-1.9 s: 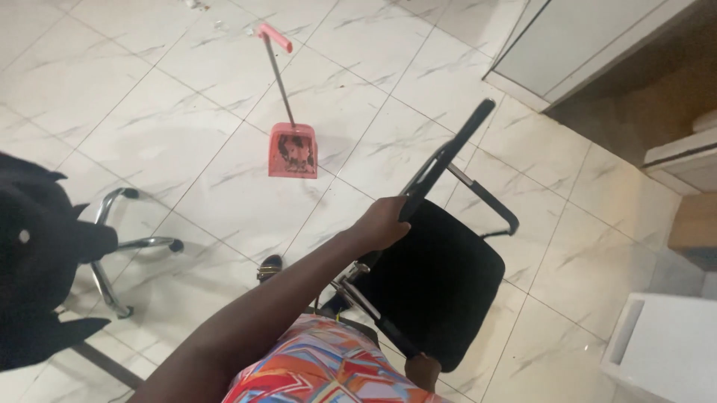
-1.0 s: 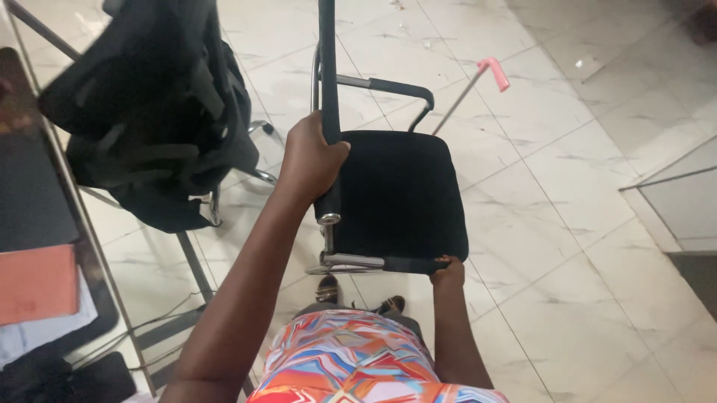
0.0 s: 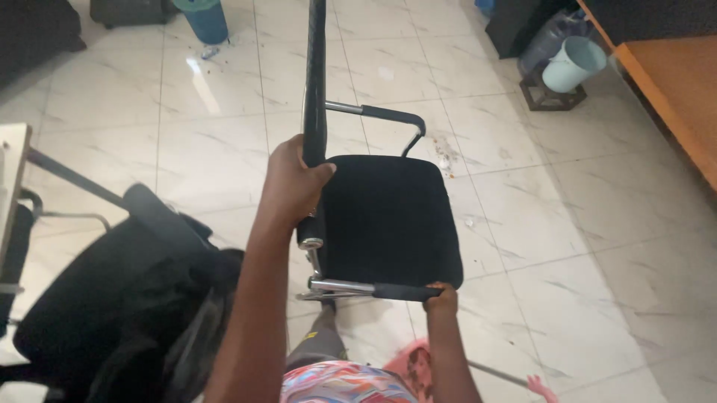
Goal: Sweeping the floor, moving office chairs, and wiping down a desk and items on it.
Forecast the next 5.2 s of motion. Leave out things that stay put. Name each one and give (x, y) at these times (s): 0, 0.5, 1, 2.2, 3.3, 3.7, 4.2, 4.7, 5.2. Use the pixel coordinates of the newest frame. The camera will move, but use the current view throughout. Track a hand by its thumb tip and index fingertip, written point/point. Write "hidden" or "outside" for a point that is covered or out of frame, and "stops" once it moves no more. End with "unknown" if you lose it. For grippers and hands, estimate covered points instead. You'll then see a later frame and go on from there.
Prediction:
black chair with chrome frame: (379, 218) (379, 27) outside outside outside outside outside outside hidden
left hand: (333, 166)/(321, 144) outside outside outside outside outside outside outside outside
right hand: (441, 278)/(444, 281) (430, 145)/(434, 146) (422, 60)/(424, 59) outside outside outside outside outside outside

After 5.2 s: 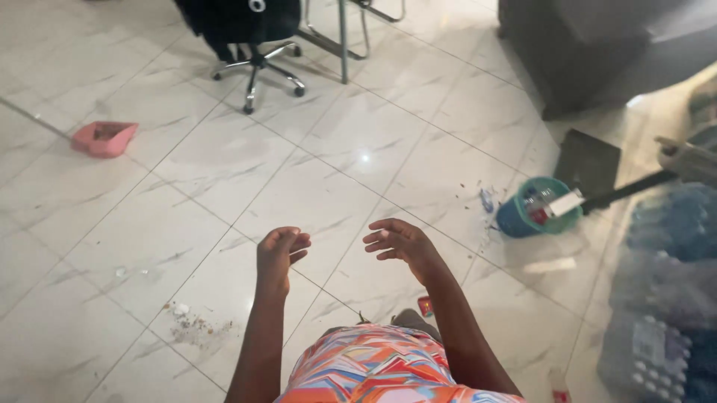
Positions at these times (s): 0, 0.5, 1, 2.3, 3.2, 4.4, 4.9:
black swivel office chair: (244, 25) (244, 25) (244, 25) outside outside outside outside
left hand: (297, 231)/(301, 231) (265, 144)/(269, 148) (166, 115)/(173, 120) outside outside outside outside
right hand: (385, 233)/(375, 228) (360, 94)/(355, 99) (174, 14)/(175, 24) outside outside outside outside

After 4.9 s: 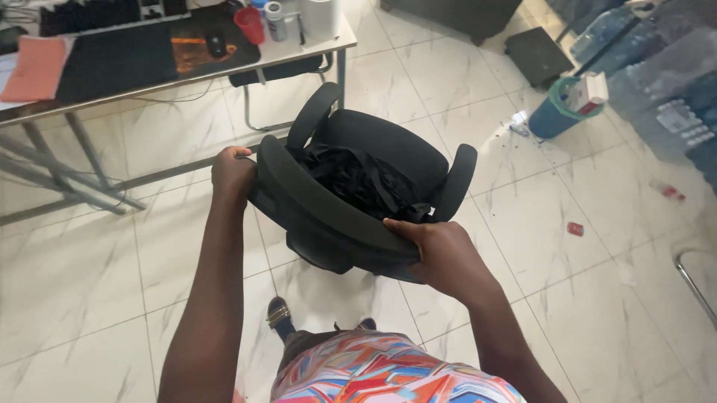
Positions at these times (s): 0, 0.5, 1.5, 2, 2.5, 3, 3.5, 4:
black swivel office chair: (358, 190) (473, 161) (710, 128) outside outside outside outside outside
left hand: (254, 168)/(250, 154) (377, 123)/(382, 114) (610, 75)/(614, 73) (705, 47)/(699, 49) outside outside outside outside
right hand: (409, 262)/(387, 219) (529, 235)/(522, 197) outside outside outside outside outside outside

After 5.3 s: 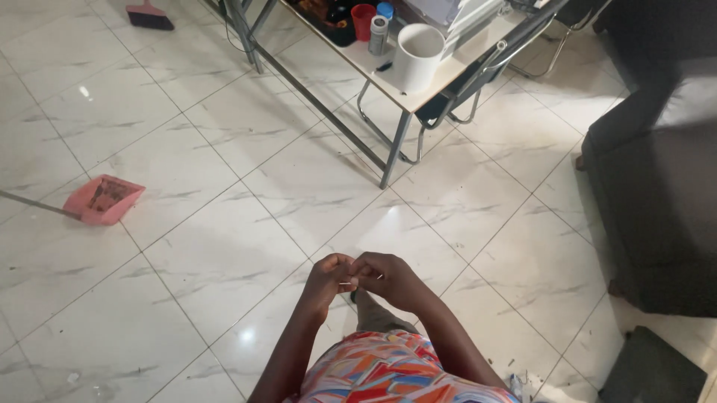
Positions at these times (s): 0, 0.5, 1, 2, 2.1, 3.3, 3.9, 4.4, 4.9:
red plastic cup: (363, 20) (363, 20) (363, 20) (350, 14) (348, 15) (410, 21) outside outside (382, 8)
crumpled white paper: hidden (421, 57) (421, 57) (421, 57) (421, 57) (421, 57) hidden hidden (414, 16)
left hand: (348, 259)/(353, 264) (345, 108)/(349, 114) (313, 22)/(316, 26) (316, 5)/(320, 11) (325, 22)/(329, 23) (401, 48)/(416, 35) (380, 5)/outside (375, 5)/outside (370, 15)/(393, 6)
right hand: (357, 278)/(355, 274) (348, 103)/(353, 108) (321, 27)/(319, 27) (337, 31)/(341, 20) (334, 31)/(339, 24) (416, 23)/(415, 15) (402, 66)/(404, 63) (414, 68)/(411, 67) (423, 14)/(418, 28)

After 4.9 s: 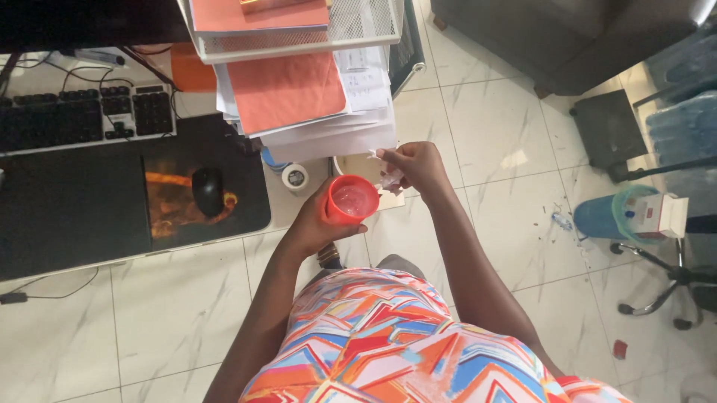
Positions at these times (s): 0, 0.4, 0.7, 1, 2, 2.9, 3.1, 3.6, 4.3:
red plastic cup: (350, 200) (372, 245) (390, 281) (373, 281) (330, 236) (377, 225) (386, 220) (414, 201) (420, 235)
wide white plastic tube: (361, 170) (361, 170) (361, 170) (361, 170) (361, 170) (361, 170) (361, 170) (361, 170) (371, 193)
crumpled white paper: (390, 172) (417, 189) (408, 199) (403, 210) (408, 194) (387, 199) (416, 199) (431, 169) (422, 161)
left hand: (366, 233)/(352, 183) (388, 267)/(368, 219) (404, 297)/(381, 248) (390, 298)/(368, 247) (348, 264)/(338, 215) (393, 239)/(362, 207) (398, 236)/(370, 202) (412, 218)/(397, 181) (419, 252)/(400, 212)
right hand: (380, 153)/(390, 169) (421, 176)/(418, 178) (412, 185)/(409, 185) (408, 197)/(407, 192) (415, 191)/(410, 180) (381, 194)/(386, 196) (410, 192)/(416, 192) (423, 155)/(426, 157) (426, 154)/(419, 149)

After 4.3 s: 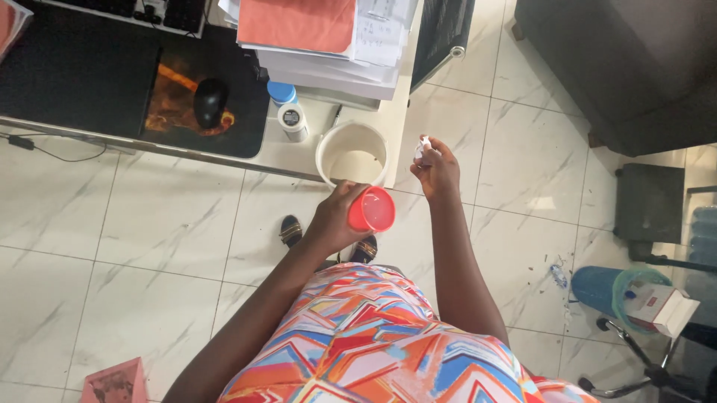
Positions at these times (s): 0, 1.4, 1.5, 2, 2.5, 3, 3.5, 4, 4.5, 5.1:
red plastic cup: (372, 210) (348, 252) (348, 250) (347, 235) (322, 255) (300, 267) (299, 254) (305, 244) (335, 254) (433, 318)
wide white plastic tube: (352, 158) (317, 199) (317, 198) (315, 189) (299, 198) (283, 205) (273, 199) (276, 196) (310, 197) (437, 254)
crumpled white paper: (422, 151) (393, 126) (383, 117) (380, 116) (384, 139) (376, 176) (385, 132) (390, 138) (397, 146) (515, 322)
left hand: (375, 232)/(370, 186) (355, 274)/(343, 228) (353, 271)/(341, 227) (354, 254)/(340, 213) (330, 276)/(317, 231) (309, 292)/(294, 243) (310, 276)/(290, 231) (320, 263)/(297, 222) (343, 277)/(328, 230) (425, 339)/(448, 301)
right hand: (427, 144)/(423, 137) (389, 124)/(392, 123) (384, 116)/(385, 115) (383, 126)/(375, 125) (390, 146)/(381, 148) (379, 170)/(374, 170) (388, 123)/(387, 122) (378, 110)/(377, 113) (407, 141)/(399, 137) (524, 326)/(525, 317)

